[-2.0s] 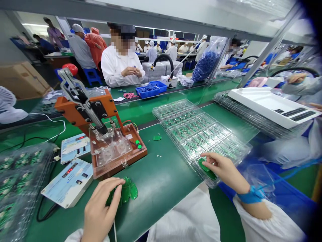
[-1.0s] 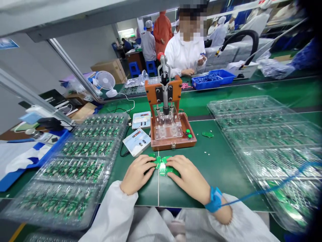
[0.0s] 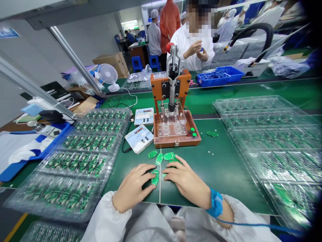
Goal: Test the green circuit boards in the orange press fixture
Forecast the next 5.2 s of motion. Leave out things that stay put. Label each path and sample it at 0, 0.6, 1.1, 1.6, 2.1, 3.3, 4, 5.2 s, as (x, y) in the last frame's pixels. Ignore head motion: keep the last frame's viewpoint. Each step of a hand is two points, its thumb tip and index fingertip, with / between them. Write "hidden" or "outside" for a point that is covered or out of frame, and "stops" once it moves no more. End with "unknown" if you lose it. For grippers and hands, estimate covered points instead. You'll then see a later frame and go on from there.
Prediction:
red-handled press lever: (170, 48) (170, 48) (170, 48) (170, 48) (170, 48) (170, 40) (170, 85) (175, 91)
green oval circuit board: (155, 177) (158, 167) (165, 130) stops
green oval circuit board: (165, 175) (166, 177) (166, 181) (162, 183) (180, 129) (177, 128) stops
left hand: (154, 183)/(156, 178) (158, 171)/(159, 167) (166, 133)/(166, 129) (166, 133)/(167, 131) (165, 133)/(167, 131) (156, 129)/(154, 122) (147, 129)/(147, 123) (146, 136)/(148, 123)
right hand: (172, 175)/(164, 180) (170, 186)/(163, 185) (168, 190)/(164, 185) (164, 194)/(162, 188) (180, 133)/(179, 129) (166, 9)/(164, 30) (183, 97)/(168, 85) (181, 110)/(171, 98)

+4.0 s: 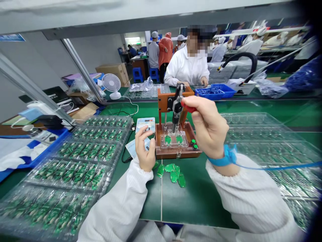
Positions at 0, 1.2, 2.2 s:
left hand: (152, 139)/(152, 133) (148, 145)/(149, 132) (145, 146)/(146, 129)
right hand: (193, 113)/(182, 103) (189, 124)/(183, 113) (190, 123)/(182, 115)

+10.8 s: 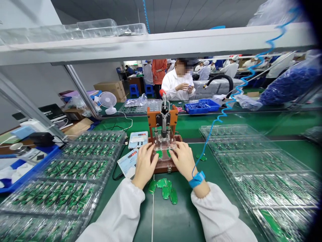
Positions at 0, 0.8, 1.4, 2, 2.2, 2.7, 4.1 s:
green oval circuit board: (159, 154) (176, 173) (255, 194) (249, 186) (247, 185) (243, 182) (243, 182)
green oval circuit board: (170, 153) (179, 172) (258, 194) (254, 197) stops
green oval circuit board: hidden hidden hidden hidden hidden (148, 185) (139, 201)
left hand: (156, 154)/(156, 147) (169, 170)/(168, 167) (167, 172)/(172, 170) (168, 174)/(173, 172) (165, 172)/(171, 170) (152, 186)/(155, 186) (137, 206)/(142, 201)
right hand: (171, 150)/(168, 147) (181, 172)/(180, 170) (257, 188)/(253, 185) (244, 174)/(243, 173) (237, 178)/(233, 174) (174, 196)/(170, 191) (166, 204)/(166, 199)

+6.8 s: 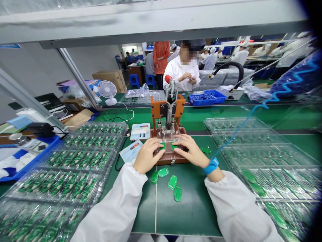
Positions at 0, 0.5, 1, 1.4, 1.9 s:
red-handled press lever: (168, 79) (168, 79) (176, 68) (175, 119) (174, 119)
left hand: (163, 150)/(163, 148) (175, 166)/(176, 166) (184, 179)/(183, 175) (184, 177)/(183, 174) (186, 178)/(181, 177)
right hand: (175, 149)/(172, 145) (190, 98)/(189, 91) (174, 60)/(165, 53) (177, 126)/(167, 116) (175, 130)/(170, 120)

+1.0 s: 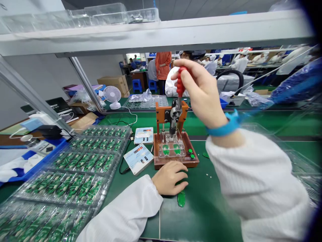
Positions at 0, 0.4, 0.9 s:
red-handled press lever: (181, 79) (180, 125) (179, 125)
right hand: (180, 73)/(172, 66) (182, 131)/(174, 122) (179, 135)/(176, 125)

